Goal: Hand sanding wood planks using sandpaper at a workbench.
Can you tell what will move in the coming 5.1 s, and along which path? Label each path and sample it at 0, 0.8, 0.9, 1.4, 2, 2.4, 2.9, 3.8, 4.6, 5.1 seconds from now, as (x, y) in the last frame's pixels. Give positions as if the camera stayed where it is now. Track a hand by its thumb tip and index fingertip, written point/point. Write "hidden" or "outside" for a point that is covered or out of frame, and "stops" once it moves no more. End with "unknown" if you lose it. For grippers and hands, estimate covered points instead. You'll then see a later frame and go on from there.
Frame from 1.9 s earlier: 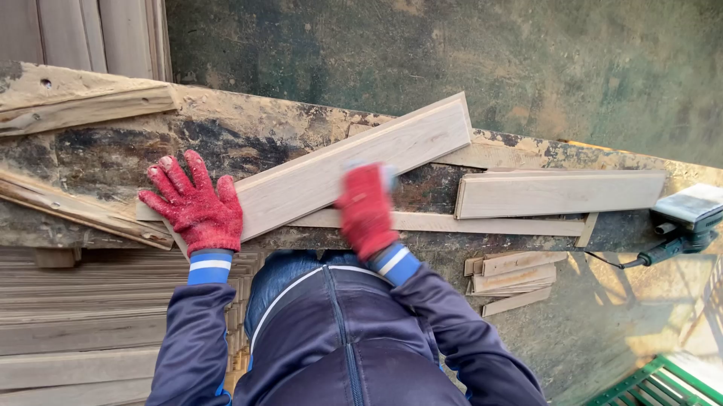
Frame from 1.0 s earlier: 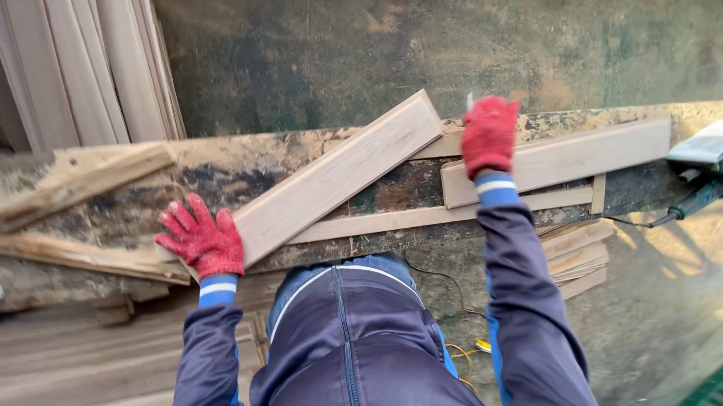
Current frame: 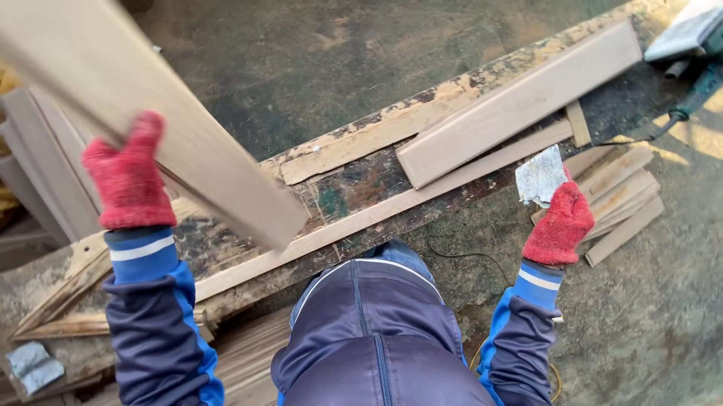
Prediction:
pale wooden plank: (141, 107) (267, 239) (267, 239) (276, 224) (273, 220) (272, 220) (273, 219) (272, 222) stops
gray-blue piece of sandpaper: (541, 177) (392, 144) (371, 146) (294, 198) (302, 171) (340, 133) (358, 124) (332, 138) (327, 141) (343, 144)
left hand: (146, 119)/(141, 126) (299, 251)/(320, 255) (281, 246)/(280, 240) (246, 226)/(216, 218) (244, 221)/(214, 215) stops
right hand: (565, 188)/(564, 171) (413, 143)/(407, 130) (383, 141)/(380, 135) (284, 234)/(272, 212) (296, 199)/(289, 178) (330, 161)/(333, 151) (343, 152)/(342, 136) (333, 164)/(326, 151) (329, 175)/(325, 157) (335, 174)/(333, 153)

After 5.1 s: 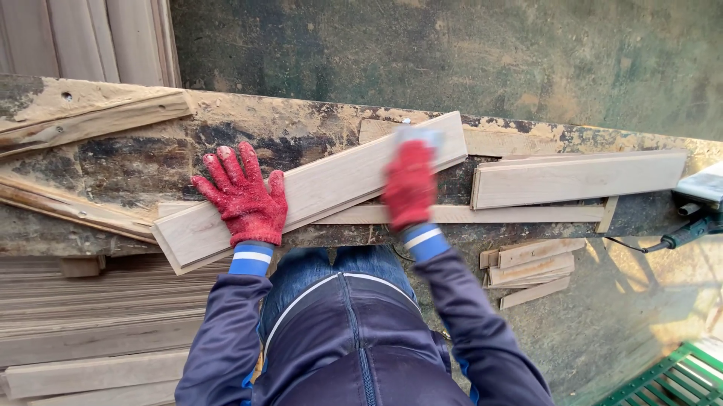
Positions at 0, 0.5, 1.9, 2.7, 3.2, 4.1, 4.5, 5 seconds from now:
pale wooden plank: (313, 191) (295, 201) (305, 195) (311, 188) (307, 191) stops
gray-blue piece of sandpaper: (418, 140) (453, 126) (460, 132) (464, 145) (439, 170) (454, 162) (460, 147) (464, 139)
left hand: (279, 171)/(242, 145) (239, 188)/(187, 162) (200, 200)/(155, 180) (204, 195)/(161, 174) (206, 195)/(165, 174) (203, 199)/(163, 177) (202, 198)/(162, 177) (198, 198)/(157, 178)
right hand: (391, 163)/(403, 143) (429, 143)/(438, 129) (426, 141)/(434, 125) (436, 150)/(449, 133) (413, 159)/(430, 143) (427, 167)/(433, 149) (435, 154)/(452, 144) (439, 151)/(446, 134)

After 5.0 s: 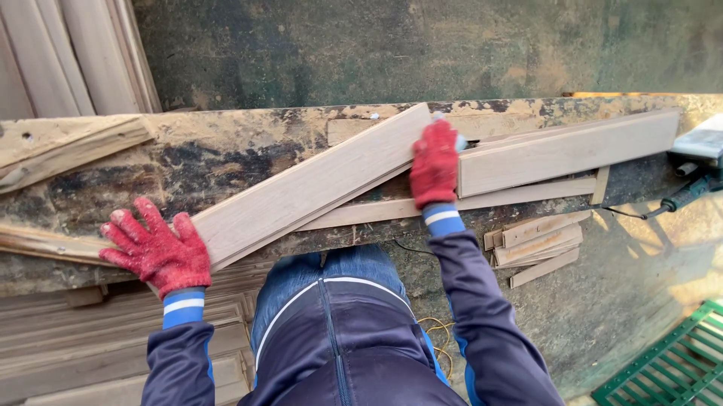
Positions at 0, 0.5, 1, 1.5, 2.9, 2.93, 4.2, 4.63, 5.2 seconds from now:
pale wooden plank: (293, 197) (272, 212) (223, 232) (193, 235) (198, 259) (199, 259) (172, 261) (169, 236) (170, 242)
gray-blue piece of sandpaper: (450, 132) (309, 174) (201, 223) (334, 161) (2, 335) (3, 332) (36, 266) (223, 198) (204, 239)
left hand: (184, 217)/(141, 201) (186, 218)/(136, 203) (177, 267)/(155, 283) (153, 257)/(154, 287) (165, 269)/(152, 290) (166, 268)/(154, 289) (148, 272)/(132, 289) (144, 249)/(129, 279) (144, 251)/(131, 280)
right hand: (425, 146)/(430, 128) (295, 206)/(289, 181) (203, 271)/(199, 243) (349, 197)/(325, 188) (38, 372)/(45, 346) (39, 368)/(41, 346) (84, 295)/(54, 295) (237, 246)/(242, 217) (225, 273)/(213, 264)

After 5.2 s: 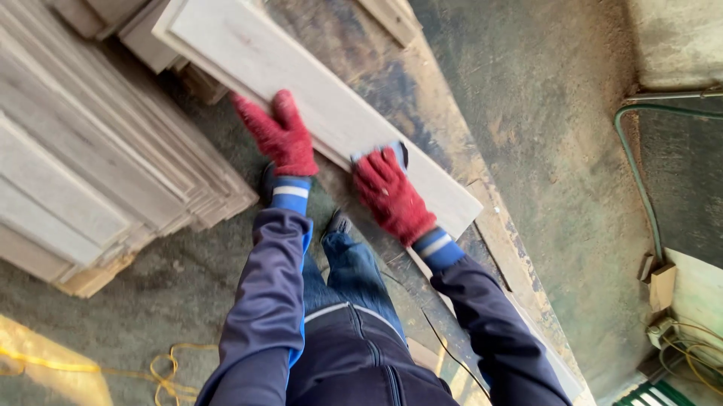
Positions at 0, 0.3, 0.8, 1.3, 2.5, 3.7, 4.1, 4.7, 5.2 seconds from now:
pale wooden plank: (325, 116) (345, 114) (358, 112) (344, 107) (341, 110) (348, 117) (356, 118) (348, 120) (348, 111)
gray-blue piece of sandpaper: (382, 158) (395, 164) (255, 45) (378, 136) (439, 190) (468, 209) (442, 184) (444, 188) (391, 128)
left hand: (289, 91)/(240, 89) (200, 26)/(170, 32) (212, 7)/(199, 38) (218, 9)/(200, 38) (380, 94)/(381, 64) (380, 100)/(383, 73) (379, 95)/(381, 69) (373, 97)/(373, 68) (375, 90)/(378, 53)
right hand: (357, 193)/(358, 177) (378, 206)/(368, 176) (246, 104)/(216, 57) (353, 171)/(342, 148) (415, 211)/(410, 189) (443, 232)/(435, 211) (422, 210)/(414, 184) (421, 212)/(420, 185) (357, 158)/(351, 135)

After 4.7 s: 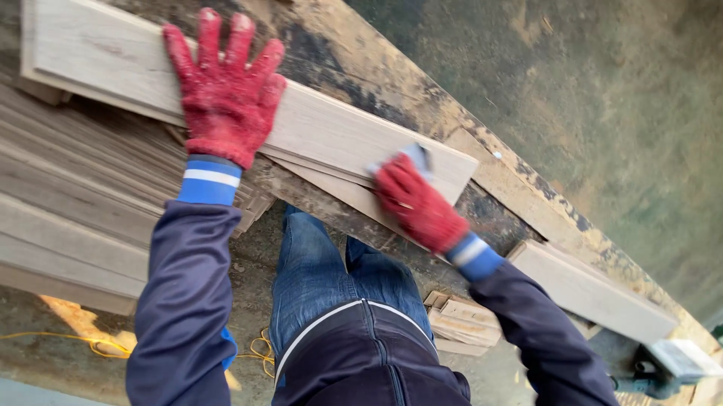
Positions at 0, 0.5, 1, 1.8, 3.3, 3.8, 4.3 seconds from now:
pale wooden plank: (269, 111) (256, 98) (238, 101) (270, 102) (275, 134) (276, 126) (269, 112)
gray-blue piece of sandpaper: (404, 162) (296, 113) (289, 121) (482, 223) (508, 308) (375, 177) (240, 105)
left hand: (282, 74)/(268, 38) (270, 68)/(256, 18) outside outside (299, 164)/(296, 165) (149, 15)/outside (161, 18)/outside
right hand: (385, 197)/(368, 168) (269, 161)/(249, 136) (267, 163)/(241, 134) (446, 241)/(445, 217) (495, 320)/(512, 311) (368, 221)/(354, 196) (236, 158)/(205, 130)

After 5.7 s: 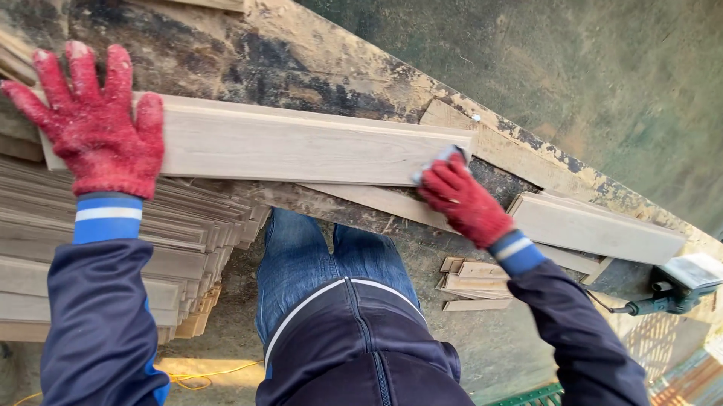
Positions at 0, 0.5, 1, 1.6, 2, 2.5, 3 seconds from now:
pale wooden plank: (277, 143) (280, 144) (275, 138) (267, 130) (236, 126) (236, 136) (285, 157)
gray-blue piece of sandpaper: (445, 161) (450, 159) (474, 159) (277, 142) (128, 131) (130, 134) (371, 167)
right hand: (442, 202)/(407, 181) (446, 196)/(421, 179) (470, 193)/(448, 175) (285, 185)/(261, 172) (150, 179)/(111, 157) (148, 177)/(122, 175) (354, 213)/(353, 182)

